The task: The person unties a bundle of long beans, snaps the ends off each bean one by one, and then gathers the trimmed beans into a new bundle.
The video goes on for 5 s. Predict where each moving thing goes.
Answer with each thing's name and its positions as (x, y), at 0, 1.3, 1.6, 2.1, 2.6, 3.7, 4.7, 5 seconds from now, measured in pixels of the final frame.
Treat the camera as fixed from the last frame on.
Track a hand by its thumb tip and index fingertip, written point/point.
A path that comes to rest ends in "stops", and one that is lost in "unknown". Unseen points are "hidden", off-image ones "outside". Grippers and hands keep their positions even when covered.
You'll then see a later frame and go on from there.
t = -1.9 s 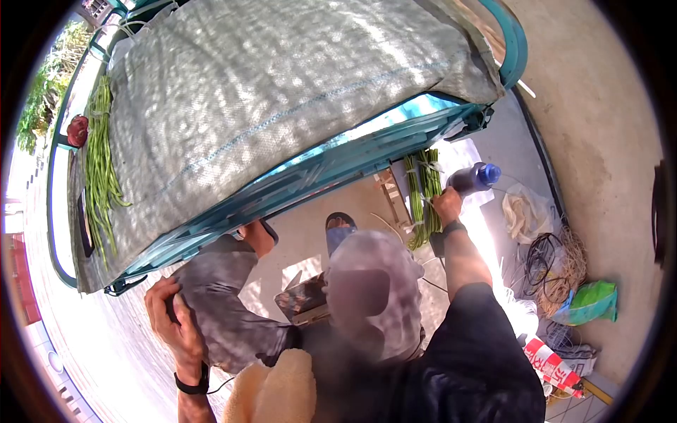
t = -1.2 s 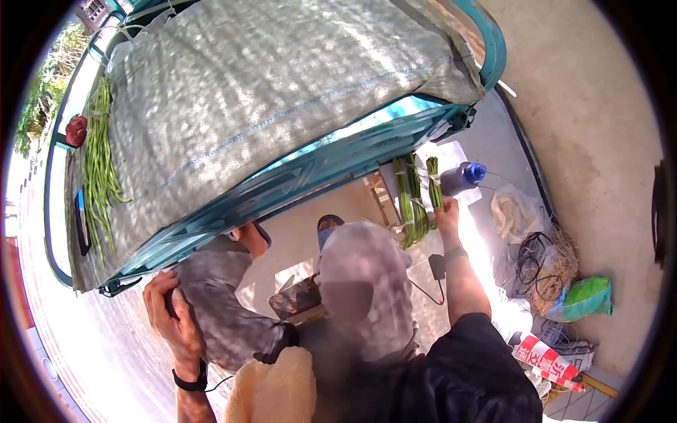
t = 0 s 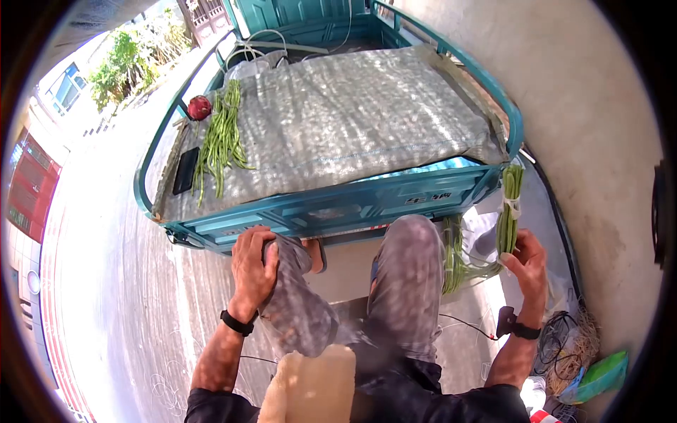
bundle of long beans: (508, 224) (368, 68) (298, 85) (303, 127) (298, 148) (272, 141) (266, 140) (273, 141)
white plastic tie: hidden (395, 118) (328, 127) (316, 151) (308, 152) (297, 150) (288, 163) (289, 166)
white plastic tie: (512, 205) (333, 10) (265, 48) (280, 96) (269, 126) (252, 112) (241, 117) (246, 117)
left hand: (275, 247)/(272, 237) (294, 106)/(291, 80) (269, 64)/(306, 49) (284, 108)/(307, 106) (274, 129)/(288, 127) (255, 121)/(267, 120) (247, 124)/(262, 121) (252, 124)/(269, 120)
right hand: (506, 257)/(508, 238) (384, 100)/(378, 73) (328, 102)/(308, 97) (318, 115)/(317, 132) (315, 159)/(319, 146) (326, 114)/(335, 124) (301, 176)/(306, 170) (309, 158)/(307, 152)

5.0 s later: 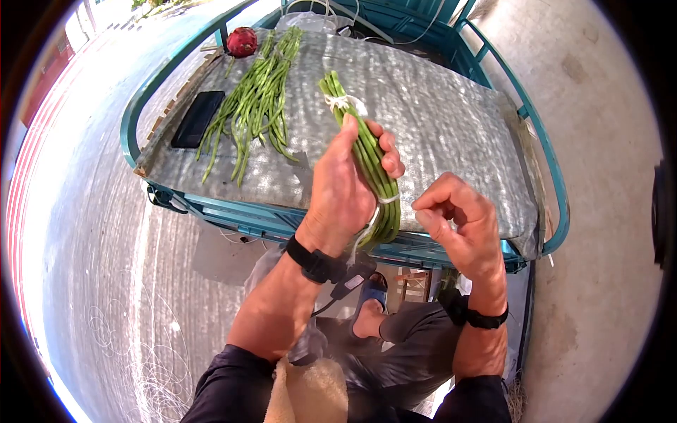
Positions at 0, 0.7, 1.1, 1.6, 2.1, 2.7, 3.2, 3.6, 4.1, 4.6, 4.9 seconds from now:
bundle of long beans: (369, 161) (385, 172) (382, 163) (424, 184) (401, 169) (419, 194) (391, 167) (387, 166) (388, 169) (388, 175) (397, 168)
white plastic tie: (379, 209) (394, 219) (467, 173) (454, 184) (441, 195) (493, 178) (529, 188) (553, 179) (527, 219) stops
white plastic tie: (342, 103) (369, 114) (381, 117) (443, 164) (428, 153) (451, 193) (535, 183) (570, 168) (530, 222) stops
left hand: (346, 117)/(376, 128) (379, 134)/(398, 151) (396, 139)/(401, 143) (446, 190)/(444, 185) (425, 171)/(424, 175) (439, 206)/(426, 209) (420, 159)/(419, 172) (417, 156)/(417, 167) (420, 156)/(422, 166) (413, 147)/(423, 160) (413, 141)/(430, 153)
right hand: (417, 219)/(419, 211) (409, 227)/(418, 220) (500, 170)/(501, 165) (449, 182)/(458, 184) (467, 185)/(473, 193) (521, 176)/(517, 183) (566, 182)/(564, 185) (604, 170)/(604, 172) (537, 236)/(537, 229) (555, 230)/(558, 216) (535, 187)/(530, 178)

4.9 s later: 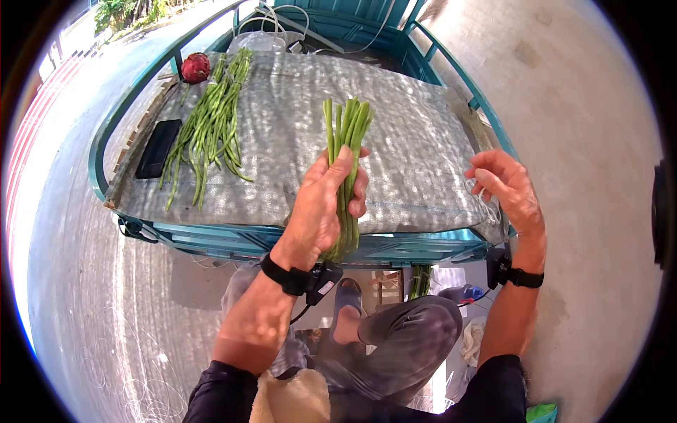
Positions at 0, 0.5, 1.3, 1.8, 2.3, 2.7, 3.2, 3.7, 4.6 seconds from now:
bundle of long beans: (345, 174) (321, 174) (359, 190) (421, 179) (409, 176) (409, 184) stops
single long bean: hidden hidden hidden hidden (374, 165) (370, 160) (366, 175) (348, 190) (337, 171)
left hand: (346, 146)/(367, 155) (299, 132)/(326, 131) (331, 135)/(332, 139) (396, 118)/(401, 125) (349, 115)/(345, 109) (351, 147)/(347, 142) (339, 161)/(344, 166) (322, 150)/(324, 149) (324, 147)/(328, 151)
right hand: (480, 171)/(475, 164) (320, 240)/(322, 213) (420, 234)/(424, 231) (451, 216)/(456, 212) (416, 195)/(423, 190) (379, 199)/(382, 197) (380, 196)/(388, 199) (375, 236)/(383, 229) outside

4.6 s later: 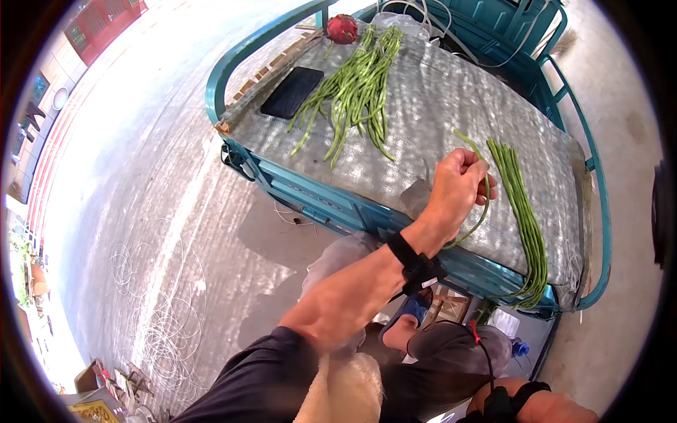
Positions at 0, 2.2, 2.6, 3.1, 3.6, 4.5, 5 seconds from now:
single long bean: (487, 188) (493, 164) (487, 157) (492, 160) (489, 181) (492, 196) (492, 199)
left hand: (485, 161)/(484, 166) (496, 173)/(492, 171) (487, 165)/(482, 162) (494, 170)/(490, 167) (489, 171)/(488, 166) (493, 179)/(491, 176) (492, 179)/(491, 176)

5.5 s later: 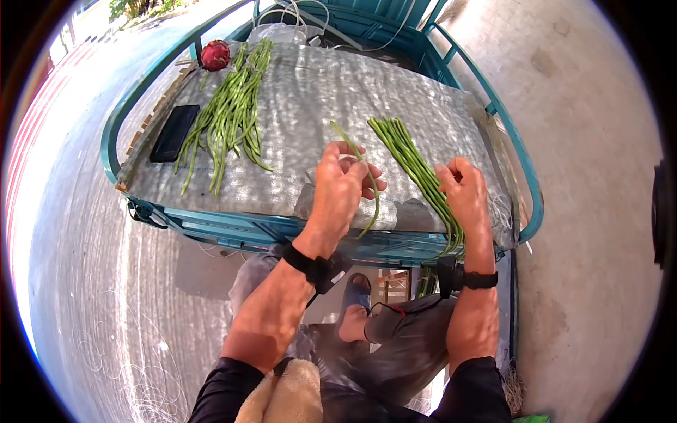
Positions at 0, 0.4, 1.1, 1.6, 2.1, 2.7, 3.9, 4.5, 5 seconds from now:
single long bean: (371, 180) (376, 175) (378, 177) (364, 179) (359, 178) (350, 177) (345, 184) (335, 172) (336, 155)
single long bean: hidden hidden (417, 166) (372, 173) (368, 171) (354, 179) hidden hidden hidden
left hand: (365, 163)/(362, 153) (368, 150)/(371, 155) (374, 161)/(379, 162) (358, 150)/(368, 151) (357, 149)/(368, 146) (342, 151)/(350, 151) (330, 154)/(340, 149) (319, 146)/(332, 141) (327, 142)/(344, 142)
right hand: (440, 170)/(446, 174) (410, 168)/(414, 166) (415, 170)/(423, 170) (385, 194)/(389, 188) (378, 195)/(382, 187) (430, 178)/(437, 173) (375, 210)/(385, 204) (370, 218)/(377, 213) (370, 221)/(377, 216)

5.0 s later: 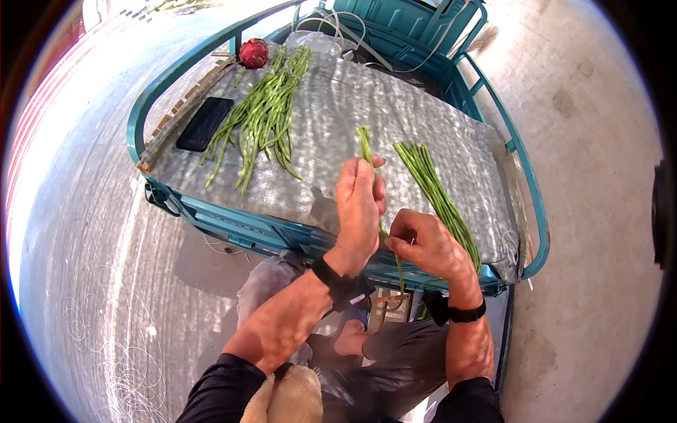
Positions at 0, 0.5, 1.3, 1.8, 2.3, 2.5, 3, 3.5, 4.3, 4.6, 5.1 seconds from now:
single long bean: (371, 174) (363, 160) (369, 165) (372, 168) (372, 169) (373, 170) (384, 202) (376, 196) (375, 194) (370, 173) (369, 169)
single long bean: hidden hidden hidden hidden hidden (442, 202) (418, 203) (388, 223) (388, 223) (384, 227) hidden
left hand: (365, 161)/(381, 164) (361, 164)/(376, 170) (372, 170)/(384, 174) (375, 172)/(384, 178) (375, 174)/(384, 178) (377, 177)/(387, 180) (380, 179)/(391, 182) (368, 170)/(380, 170) (367, 169)/(379, 168) (366, 168)/(378, 169) (371, 172)/(380, 175)
right hand: (392, 242)/(399, 238) (411, 233)/(417, 229) (440, 206)/(447, 205) (436, 210)/(444, 206) (442, 207)/(447, 205) (447, 196)/(450, 196) (426, 210)/(430, 209) (407, 245)/(412, 237) (406, 250)/(410, 242) (410, 244)/(414, 236) (440, 211)/(449, 211)

